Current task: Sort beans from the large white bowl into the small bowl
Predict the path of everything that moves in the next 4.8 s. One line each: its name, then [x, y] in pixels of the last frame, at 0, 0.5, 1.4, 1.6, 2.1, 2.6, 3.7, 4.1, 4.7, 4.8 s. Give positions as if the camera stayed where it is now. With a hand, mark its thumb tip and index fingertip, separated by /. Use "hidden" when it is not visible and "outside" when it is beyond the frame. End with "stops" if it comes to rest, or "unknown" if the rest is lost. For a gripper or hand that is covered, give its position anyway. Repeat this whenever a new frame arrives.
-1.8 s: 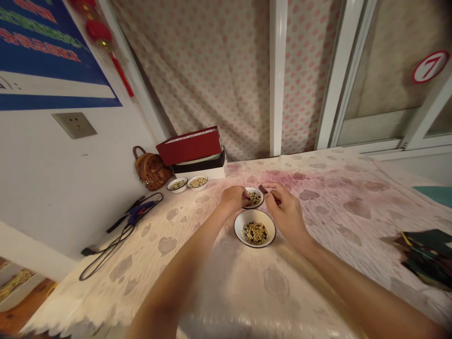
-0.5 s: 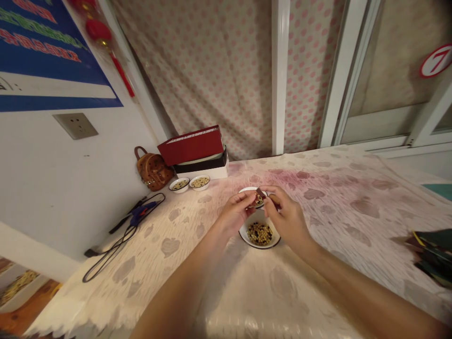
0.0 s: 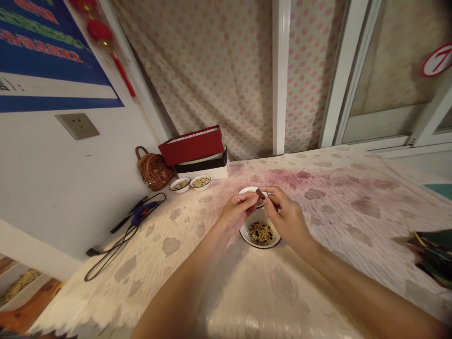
small knife with dark blade: [263, 196] [272, 192] [272, 189] [272, 190] [268, 192] [262, 195] [272, 190] [273, 189] [269, 189] [266, 191]
left hand: [261, 199]/[261, 197] [259, 207]/[259, 208] [255, 199]/[255, 198] [254, 200]/[256, 199] [258, 193]/[259, 192] [260, 199]/[259, 197] [258, 202]/[259, 201] [256, 202]/[258, 201] [259, 196]/[260, 194] [258, 196]/[258, 191]
right hand: [266, 200]/[259, 192] [275, 195]/[267, 189] [276, 193]/[269, 188] [276, 193]/[268, 188] [272, 196]/[264, 189] [268, 199]/[259, 192] [276, 192]/[267, 187] [277, 192]/[268, 186] [273, 193]/[266, 186] [271, 195]/[264, 187]

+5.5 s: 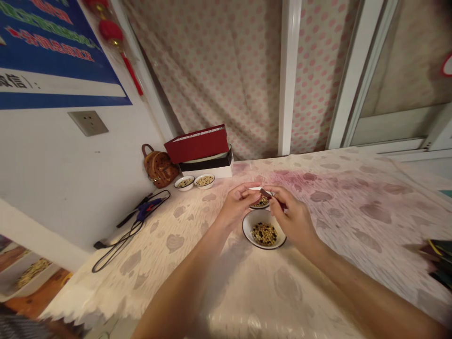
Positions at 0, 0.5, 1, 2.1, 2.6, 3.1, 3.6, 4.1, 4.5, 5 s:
small knife with dark blade: [267, 195] [269, 194] [278, 188] [269, 191] [266, 194] [270, 194] [278, 189] [278, 189] [269, 194] [266, 195]
left hand: [262, 195]/[259, 186] [260, 194]/[257, 186] [257, 205]/[258, 204] [263, 197]/[261, 193] [263, 198]/[261, 196] [259, 196]/[260, 196] [259, 204]/[260, 203] [255, 195]/[257, 192] [260, 195]/[258, 190] [262, 197]/[260, 189]
right hand: [271, 199]/[263, 190] [274, 197]/[266, 191] [283, 192]/[274, 185] [275, 196]/[267, 188] [271, 198]/[262, 190] [275, 198]/[265, 192] [282, 192]/[273, 186] [282, 192]/[273, 185] [273, 197]/[265, 191] [271, 200]/[262, 193]

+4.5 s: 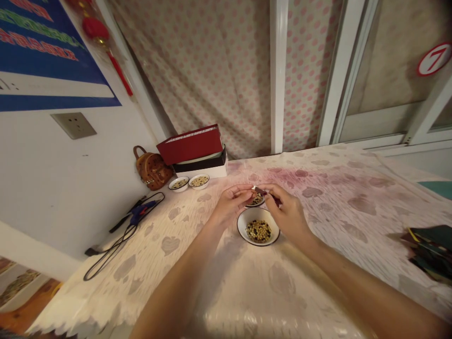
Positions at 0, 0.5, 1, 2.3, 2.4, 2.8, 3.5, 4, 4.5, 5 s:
small knife with dark blade: [262, 192] [259, 193] [259, 194] [270, 188] [269, 187] [264, 190] [260, 192] [261, 192] [270, 186] [269, 187]
left hand: [254, 194]/[252, 188] [255, 195]/[254, 187] [253, 193]/[252, 187] [253, 205]/[247, 202] [251, 203]/[248, 202] [256, 192]/[254, 192] [255, 193]/[254, 186] [256, 192]/[254, 185] [257, 209]/[261, 207] [250, 198]/[253, 198]
right hand: [267, 195]/[259, 190] [264, 198]/[256, 192] [263, 198]/[256, 191] [274, 192]/[266, 185] [275, 192]/[266, 184] [268, 194]/[261, 187] [265, 196]/[257, 190] [265, 197]/[257, 190] [274, 190]/[266, 183] [272, 190]/[266, 183]

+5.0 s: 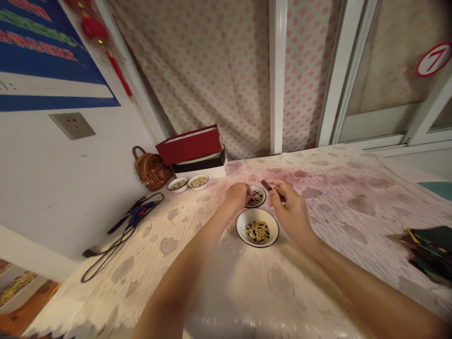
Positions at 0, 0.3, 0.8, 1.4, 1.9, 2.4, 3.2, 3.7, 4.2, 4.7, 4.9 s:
small knife with dark blade: [268, 187] [267, 187] [260, 193] [265, 191] [268, 189] [266, 189] [259, 194] [260, 193] [269, 186] [267, 187] [265, 189]
left hand: [249, 198]/[253, 198] [254, 192]/[253, 189] [253, 192]/[252, 187] [255, 200]/[254, 196] [249, 203]/[247, 201] [253, 193]/[254, 194] [253, 192]/[255, 197] [253, 191]/[255, 195] [253, 200]/[255, 202] [251, 197]/[253, 197] [252, 194]/[251, 192]
right hand: [272, 191]/[265, 184] [271, 192]/[264, 184] [264, 198]/[257, 190] [269, 196]/[261, 190] [273, 193]/[265, 187] [270, 193]/[262, 187] [261, 200]/[255, 191] [264, 198]/[257, 189] [272, 191]/[266, 182] [271, 192]/[265, 183] [269, 194]/[263, 185]

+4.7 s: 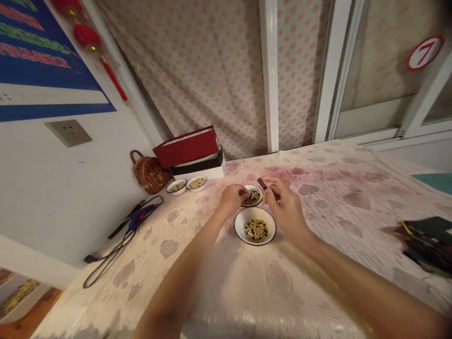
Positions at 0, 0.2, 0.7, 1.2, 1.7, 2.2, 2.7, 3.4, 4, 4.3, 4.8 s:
small knife with dark blade: [263, 186] [262, 188] [254, 194] [254, 195] [254, 195] [265, 189] [265, 187] [259, 190] [256, 192] [256, 194] [265, 187]
left hand: [249, 196]/[251, 196] [250, 193]/[248, 191] [248, 194]/[249, 188] [251, 196]/[249, 185] [249, 195]/[247, 185] [250, 203]/[256, 200] [252, 199]/[256, 198] [252, 190]/[252, 191] [252, 192]/[253, 194] [252, 192]/[253, 193] [251, 206]/[254, 207]
right hand: [267, 190]/[262, 182] [265, 192]/[260, 183] [258, 199]/[252, 191] [257, 200]/[250, 192] [258, 201]/[251, 194] [268, 192]/[261, 185] [269, 191]/[262, 184] [263, 195]/[256, 187] [261, 197]/[254, 189] [260, 197]/[254, 191] [270, 191]/[262, 184]

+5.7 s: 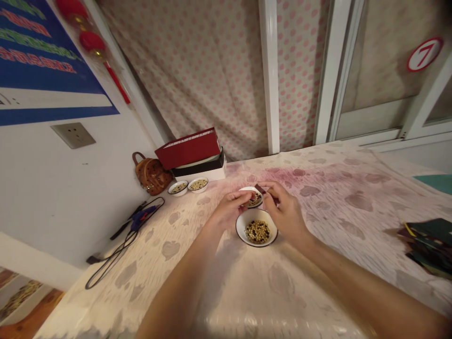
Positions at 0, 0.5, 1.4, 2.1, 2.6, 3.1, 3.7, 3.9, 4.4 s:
small knife with dark blade: [262, 190] [257, 194] [263, 188] [264, 187] [263, 188] [255, 195] [254, 196] [255, 196] [265, 189]
left hand: [255, 194]/[256, 195] [255, 196]/[258, 196] [264, 212]/[263, 212] [252, 201]/[253, 199] [247, 192]/[246, 188] [249, 195]/[249, 189] [250, 196]/[250, 189] [250, 197]/[250, 189] [257, 208]/[258, 205]
right hand: [266, 194]/[259, 187] [262, 198]/[255, 190] [267, 194]/[260, 186] [269, 192]/[263, 184] [266, 193]/[260, 186] [259, 200]/[253, 193] [259, 201]/[252, 195] [259, 200]/[253, 194] [269, 193]/[262, 186]

